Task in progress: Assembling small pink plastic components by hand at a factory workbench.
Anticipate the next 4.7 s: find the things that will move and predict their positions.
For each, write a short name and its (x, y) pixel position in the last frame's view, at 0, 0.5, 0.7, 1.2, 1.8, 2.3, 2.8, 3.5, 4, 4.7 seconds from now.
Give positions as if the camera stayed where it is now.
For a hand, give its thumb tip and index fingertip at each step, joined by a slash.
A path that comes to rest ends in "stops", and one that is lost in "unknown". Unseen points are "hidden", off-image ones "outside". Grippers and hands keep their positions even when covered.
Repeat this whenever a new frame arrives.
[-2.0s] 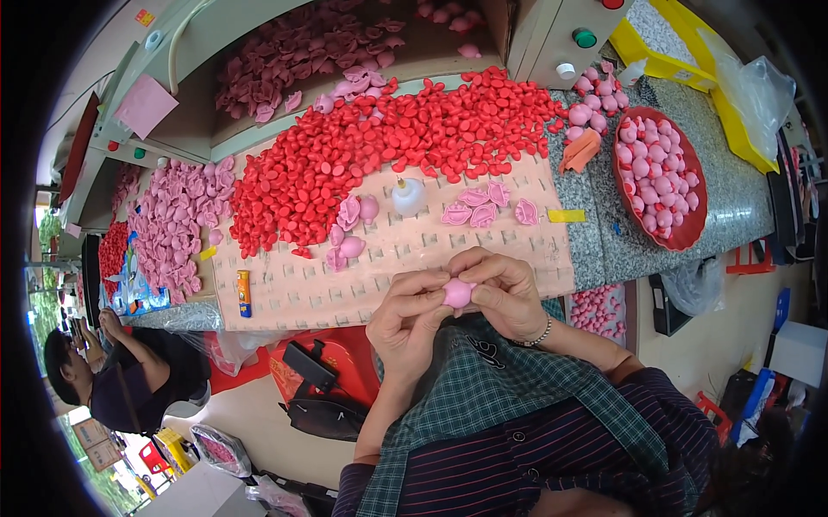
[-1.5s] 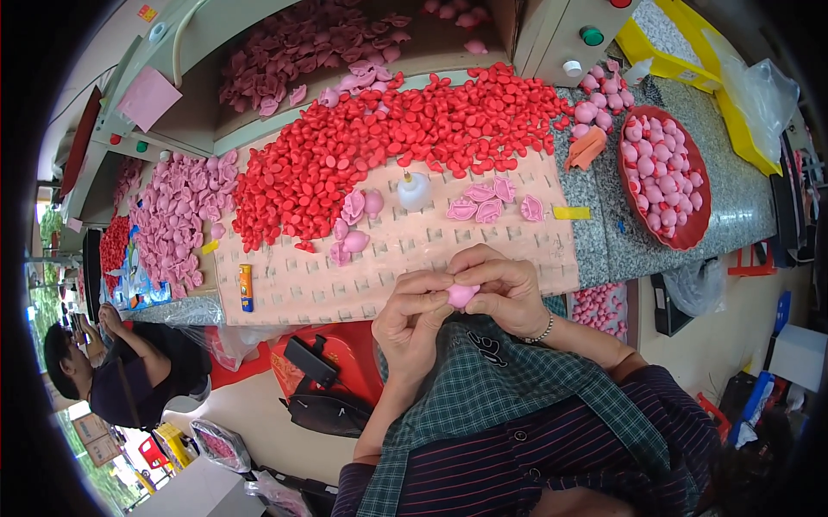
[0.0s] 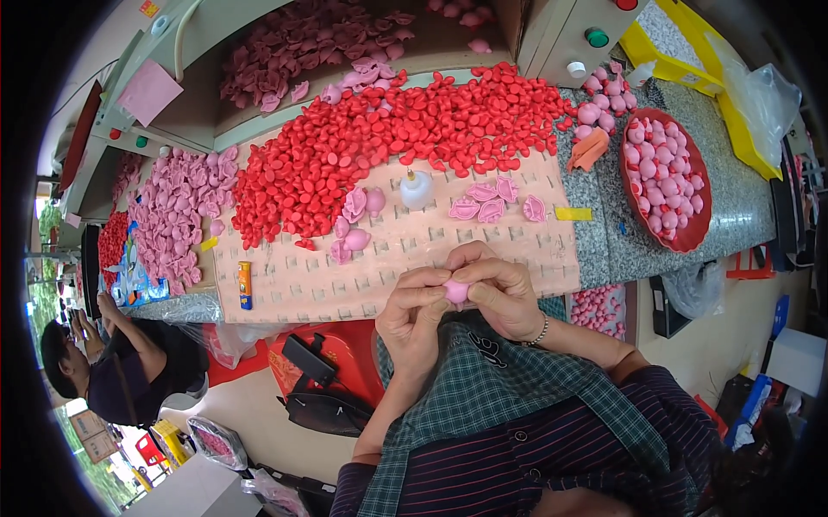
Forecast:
round pink toy body with red feet: (457, 291) (453, 293) (453, 297) (456, 289) (458, 280) (454, 278) (458, 271) stops
left hand: (447, 300)/(440, 294) (441, 298)/(433, 289) (441, 300)/(433, 291) (457, 302)/(437, 287) (456, 296)/(449, 286) (445, 288)/(441, 279) (450, 284)/(444, 268) (449, 284)/(443, 274) (450, 283)/(446, 274) (459, 284)/(447, 264)
right hand: (472, 293)/(458, 280) (463, 302)/(453, 286) (461, 304)/(454, 287) (470, 294)/(459, 273) (472, 288)/(461, 266) (465, 287)/(458, 270) (478, 266)/(464, 255) (474, 272)/(463, 260) (470, 273)/(464, 261) (476, 274)/(471, 260)

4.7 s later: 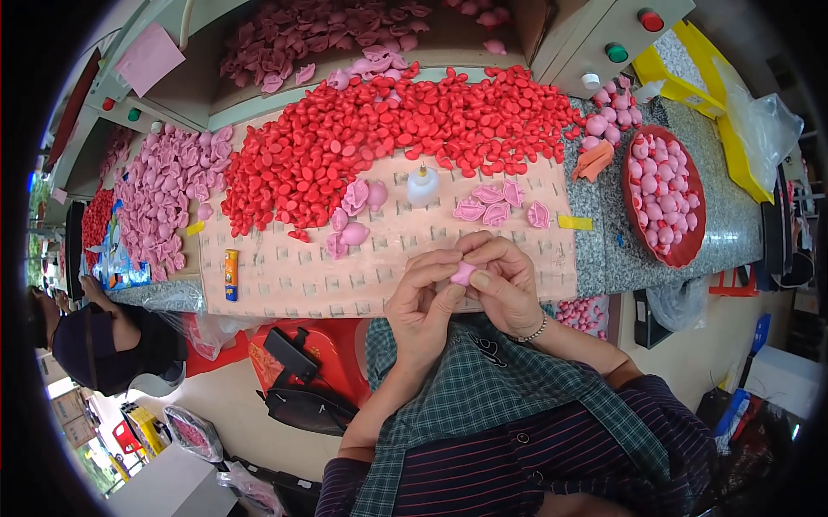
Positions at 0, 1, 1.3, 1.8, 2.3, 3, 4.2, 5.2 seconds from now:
round pink toy body with red feet: (463, 274) (443, 273) (441, 273) (442, 272) (444, 274) (457, 256) (622, 193) (660, 208)
left hand: (460, 287)/(450, 265) (426, 285)/(423, 271) (425, 287)/(421, 274) (428, 285)/(422, 273) (428, 286)/(423, 274) (410, 269)/(418, 251) (419, 284)/(417, 278) (418, 287)/(422, 283)
right hand: (478, 277)/(474, 263) (459, 283)/(457, 263) (458, 282)/(456, 266) (463, 277)/(457, 265) (449, 285)/(443, 260) (473, 254)/(456, 237) (633, 196)/(628, 178) (649, 195)/(658, 184)

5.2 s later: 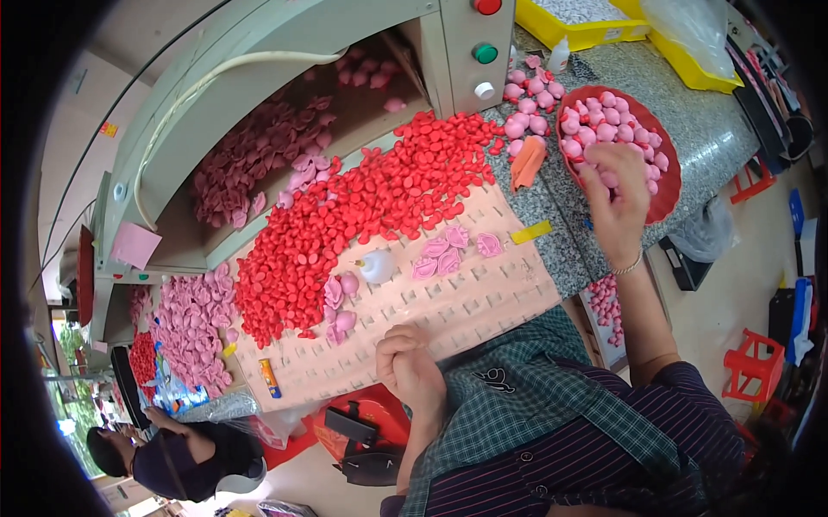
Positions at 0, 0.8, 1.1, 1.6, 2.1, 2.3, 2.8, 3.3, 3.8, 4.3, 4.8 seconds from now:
pink plastic half shell: (489, 244) (474, 305) (461, 316) (464, 312) (452, 311) (449, 315) (446, 315) (456, 311) (450, 327) (445, 322) (443, 327)
red plastic feet piece: (307, 335) (307, 335) (307, 335) (305, 332) (311, 353) (420, 341) (422, 336) (425, 331) (428, 331) (413, 332) (428, 338)
left hand: (409, 346)/(409, 342) (384, 335)/(386, 331) (383, 340)/(381, 334) (312, 336)/(301, 334) (326, 347)/(311, 339) (405, 336)/(402, 330) (443, 333)/(436, 323) (439, 335)/(412, 317) (429, 330)/(414, 304) (408, 333)/(413, 322) (419, 337)/(423, 322)
right hand: (591, 170)/(593, 156) (479, 299)/(469, 287) (466, 315)/(453, 303) (470, 312)/(456, 296) (459, 311)/(447, 302) (456, 314)/(442, 305) (454, 314)/(442, 304) (467, 308)/(453, 299) (460, 326)/(445, 313) (453, 321)/(440, 310) (449, 330)/(435, 315)

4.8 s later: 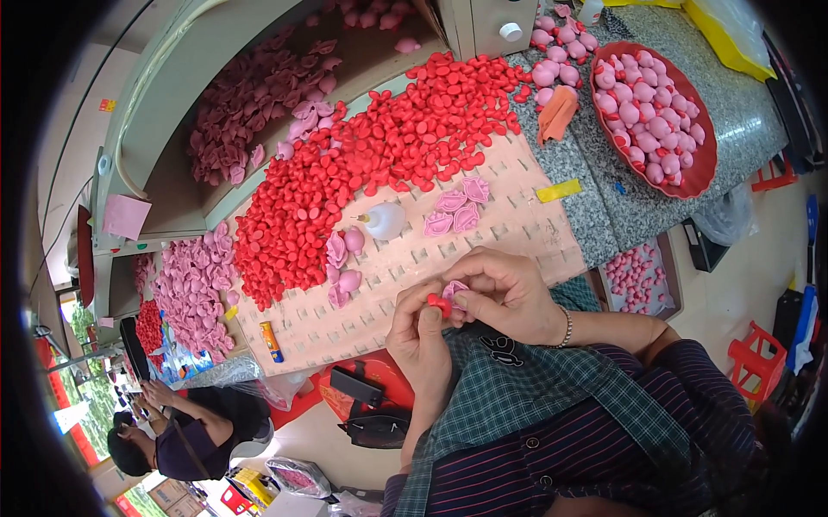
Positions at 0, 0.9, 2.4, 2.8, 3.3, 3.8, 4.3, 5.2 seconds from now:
pink plastic half shell: (455, 293) (453, 302) (458, 280) (451, 274) (444, 287) (442, 290) (447, 294) (439, 298)
red plastic feet piece: (439, 305) (438, 298) (442, 291) (436, 286) (431, 291) (429, 294) (428, 297) (416, 300)
left hand: (428, 302)/(433, 286) (431, 301)/(435, 282) (454, 299)/(437, 283) (450, 301)/(435, 283) (447, 305)/(423, 277) (434, 303)/(426, 276) (439, 301)/(437, 283) (425, 306)/(430, 281)
right hand: (462, 296)/(447, 279) (461, 305)/(446, 288) (465, 286)/(449, 282) (454, 285)/(444, 280) (445, 293)/(442, 279) (447, 293)/(439, 280) (457, 299)/(437, 274) (458, 321)/(426, 284)

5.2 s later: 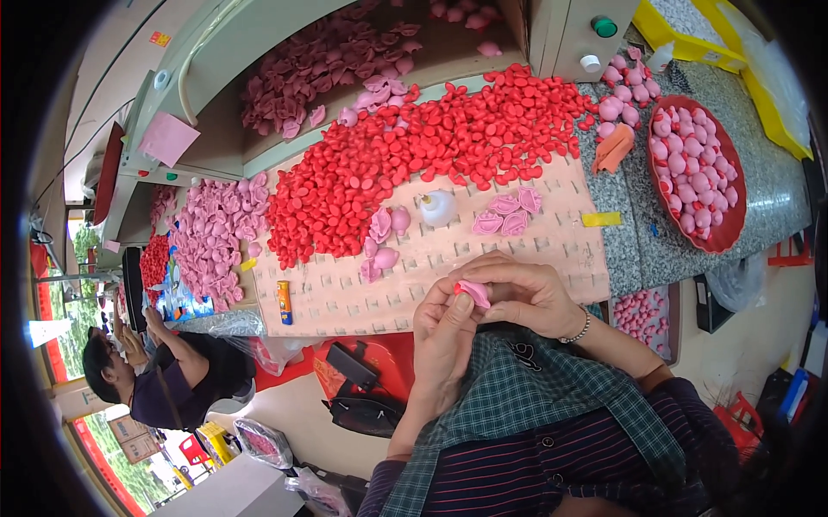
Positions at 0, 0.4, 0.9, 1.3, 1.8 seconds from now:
pink plastic half shell: (475, 293) (473, 291) (480, 288) (531, 235) (521, 236)
red plastic feet piece: (459, 290) (457, 287) (463, 284) (528, 252) (521, 253)
left hand: (460, 298)/(469, 276) (460, 291)/(468, 273) (463, 289)/(478, 271) (445, 263)/(414, 239) (446, 219)/(416, 198)
right hand: (488, 319)/(467, 278) (488, 316)/(466, 274) (488, 313)/(472, 272) (552, 242)/(527, 213) (546, 239)/(514, 215)

